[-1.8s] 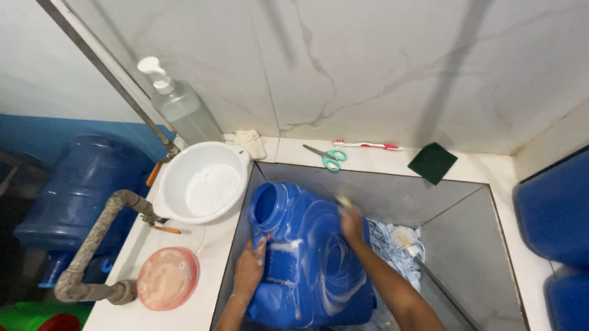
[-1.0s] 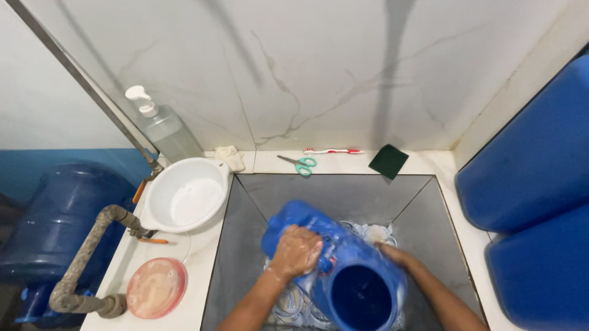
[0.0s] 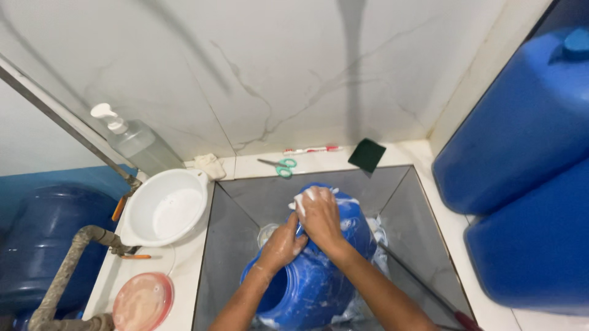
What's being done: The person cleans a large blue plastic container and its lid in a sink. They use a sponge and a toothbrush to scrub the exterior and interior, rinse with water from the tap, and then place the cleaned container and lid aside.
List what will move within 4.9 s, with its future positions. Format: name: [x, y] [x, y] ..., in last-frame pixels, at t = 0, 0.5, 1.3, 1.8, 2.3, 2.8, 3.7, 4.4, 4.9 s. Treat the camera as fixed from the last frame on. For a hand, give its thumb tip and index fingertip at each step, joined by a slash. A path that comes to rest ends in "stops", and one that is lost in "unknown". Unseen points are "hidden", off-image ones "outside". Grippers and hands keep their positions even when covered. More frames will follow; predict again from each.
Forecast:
large blue plastic container: [311, 265] [307, 270] [291, 258] [284, 256] [293, 258] [308, 263] [306, 270] [279, 255] [267, 260]
yellow sponge: [304, 200] [313, 226] [305, 246] [316, 251] [299, 254] [327, 191] hidden hidden hidden
orange tap lever: [120, 208] [120, 208] [120, 208] [120, 208] [120, 208] [120, 208] [120, 208] [120, 208] [108, 194]
left hand: [306, 235]/[297, 215] [306, 267]/[302, 244] [248, 226]/[245, 222] [244, 225]/[240, 224] [275, 221]/[261, 206] [303, 248]/[280, 241] [300, 260]/[293, 245] [143, 191]/[135, 192] [127, 187]/[118, 196]
right hand: [299, 205]/[302, 204] [324, 217]/[319, 218] [308, 249]/[311, 238] [315, 257]/[321, 245] [307, 266]/[294, 240] [336, 194]/[331, 188] [273, 209]/[294, 209] [281, 228]/[291, 224] [272, 233]/[283, 232]

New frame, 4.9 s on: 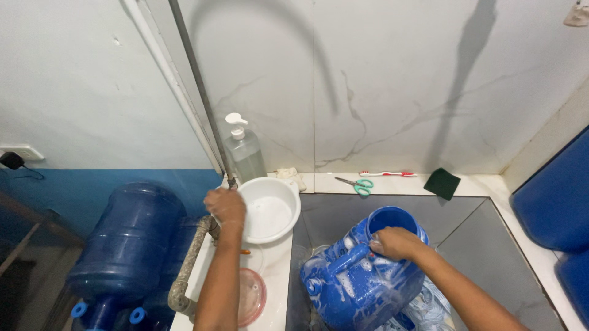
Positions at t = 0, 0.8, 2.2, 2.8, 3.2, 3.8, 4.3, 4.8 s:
large blue plastic container: [364, 271] [378, 264] [384, 273] [381, 271] [386, 268] [372, 269] [385, 251] [375, 263]
yellow sponge: hidden hidden [394, 250] [411, 238] [298, 203] [267, 212] stops
left hand: [234, 190]/[222, 196] [370, 255]/[360, 244] [363, 267]/[360, 252] [348, 282]/[342, 272] [348, 262]/[344, 254] [352, 240]/[336, 242] [379, 226]/[370, 206] [363, 231]/[353, 223]
right hand: [371, 246]/[379, 246] [338, 196]/[347, 209] [398, 261]/[400, 250] [420, 242]/[411, 232] [318, 208]/[309, 200] [361, 188]/[360, 197] [360, 184]/[356, 192] [349, 176]/[349, 176]

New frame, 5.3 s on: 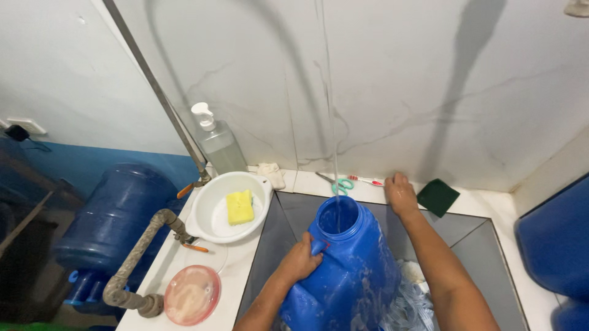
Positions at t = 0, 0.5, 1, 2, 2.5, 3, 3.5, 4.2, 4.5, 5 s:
large blue plastic container: [342, 271] [339, 286] [266, 301] [241, 263] [290, 281] [336, 285] [335, 277] [344, 272] [341, 269] [348, 267]
red and white toothbrush: [372, 181] [412, 217] [433, 297] [387, 218] [372, 192] [383, 191] stops
left hand: [319, 254]/[312, 241] [285, 291]/[282, 271] [153, 283]/[154, 272] [143, 287]/[139, 275] [201, 305]/[191, 278] [301, 281]/[287, 247] [319, 266]/[301, 243] [331, 240]/[331, 228] [269, 212]/[272, 201] [195, 180]/[185, 180]
right hand: [389, 187]/[389, 183] [423, 228]/[417, 220] [450, 311]/[428, 281] [394, 249]/[386, 233] [384, 192]/[377, 186] [331, 183]/[330, 187] [330, 187]/[327, 193] [332, 196]/[332, 197] [351, 232]/[354, 224] [369, 241]/[372, 232]

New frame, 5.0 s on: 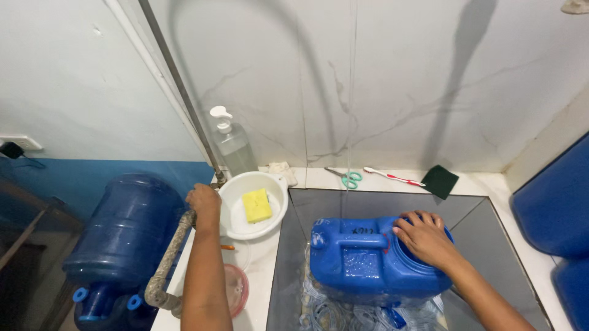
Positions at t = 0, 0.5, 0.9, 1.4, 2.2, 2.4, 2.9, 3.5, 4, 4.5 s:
large blue plastic container: [377, 259] [362, 271] [356, 271] [381, 254] [376, 265] [378, 271] [382, 276] [418, 269] [420, 266] [397, 274]
red and white toothbrush: [394, 177] [394, 177] [394, 177] [394, 177] [406, 184] [412, 220] [424, 230] [460, 277] [500, 245] [399, 183]
left hand: [211, 187]/[200, 188] [352, 254]/[348, 242] [335, 259]/[321, 251] [373, 225]/[364, 210] [368, 241]/[355, 247] [373, 243]/[359, 246] [382, 247]/[368, 245] [432, 262]/[422, 250] [426, 265]/[420, 252] [393, 277]/[382, 266]
right hand: [396, 232]/[396, 224] [361, 200]/[358, 201] [360, 188]/[358, 194] [362, 187]/[361, 193] [420, 201]/[415, 193] [424, 239]/[414, 222] [425, 248]/[426, 221] [471, 310]/[464, 271] [507, 271]/[495, 254] [404, 190]/[396, 177]

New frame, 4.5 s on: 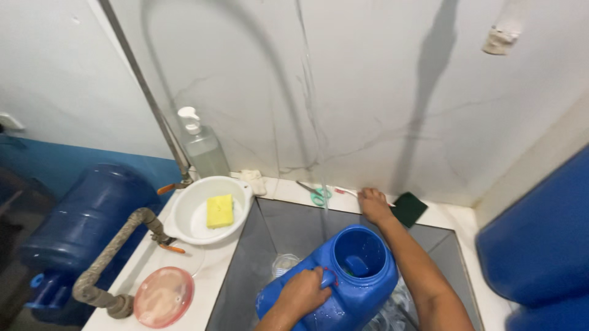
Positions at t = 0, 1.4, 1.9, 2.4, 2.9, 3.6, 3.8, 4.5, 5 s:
large blue plastic container: [333, 285] [328, 261] [355, 267] [330, 263] [326, 273] [268, 254] [242, 236] [262, 260] [356, 294]
left hand: [327, 288]/[320, 276] [324, 236]/[315, 221] [360, 248]/[360, 227] [324, 233]/[313, 223] [309, 256]/[312, 263] [216, 282]/[236, 278] [159, 301]/[185, 287] [142, 303]/[170, 292] [414, 272]/[383, 208]
right hand: [362, 201]/[355, 187] [317, 185]/[314, 192] [321, 188]/[317, 189] [318, 189]/[316, 192] [313, 257]/[308, 229] [276, 145]/[277, 121] [272, 129]/[286, 119] [326, 176]/[335, 154] [297, 256]/[305, 227]

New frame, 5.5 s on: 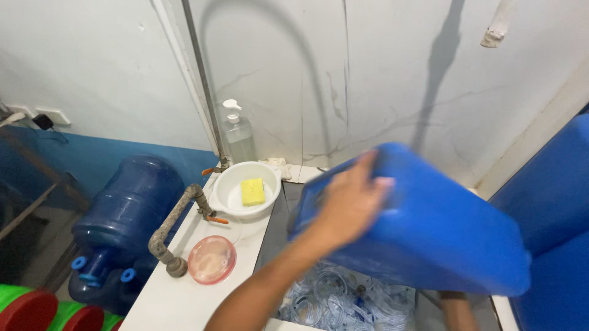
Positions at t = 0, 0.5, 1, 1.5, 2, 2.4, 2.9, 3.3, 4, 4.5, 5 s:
large blue plastic container: [410, 225] [352, 262] [342, 253] [348, 248] [345, 262] [298, 242] [289, 243] [289, 238] [297, 243] [297, 242] [294, 252]
dark green scouring pad: [412, 191] [412, 191] [412, 191] [412, 191] [439, 198] [412, 213] hidden hidden hidden [360, 200] [367, 208]
left hand: [376, 189]/[361, 165] [351, 249]/[343, 233] [328, 228]/[318, 224] [352, 238]/[340, 226] [323, 266]/[327, 248] [223, 256]/[229, 229] [219, 257]/[217, 232] [224, 246]/[223, 226] [232, 246]/[235, 224] [238, 241]/[238, 222] [234, 248]/[233, 228]
right hand: [399, 224]/[411, 216] [356, 241]/[355, 213] [346, 188]/[344, 191] [345, 183]/[343, 187] [421, 207]/[423, 200] [410, 212]/[400, 201] [356, 225]/[338, 231] [357, 209]/[339, 216] [356, 201]/[339, 209] [367, 212]/[349, 219] [372, 218]/[353, 224]

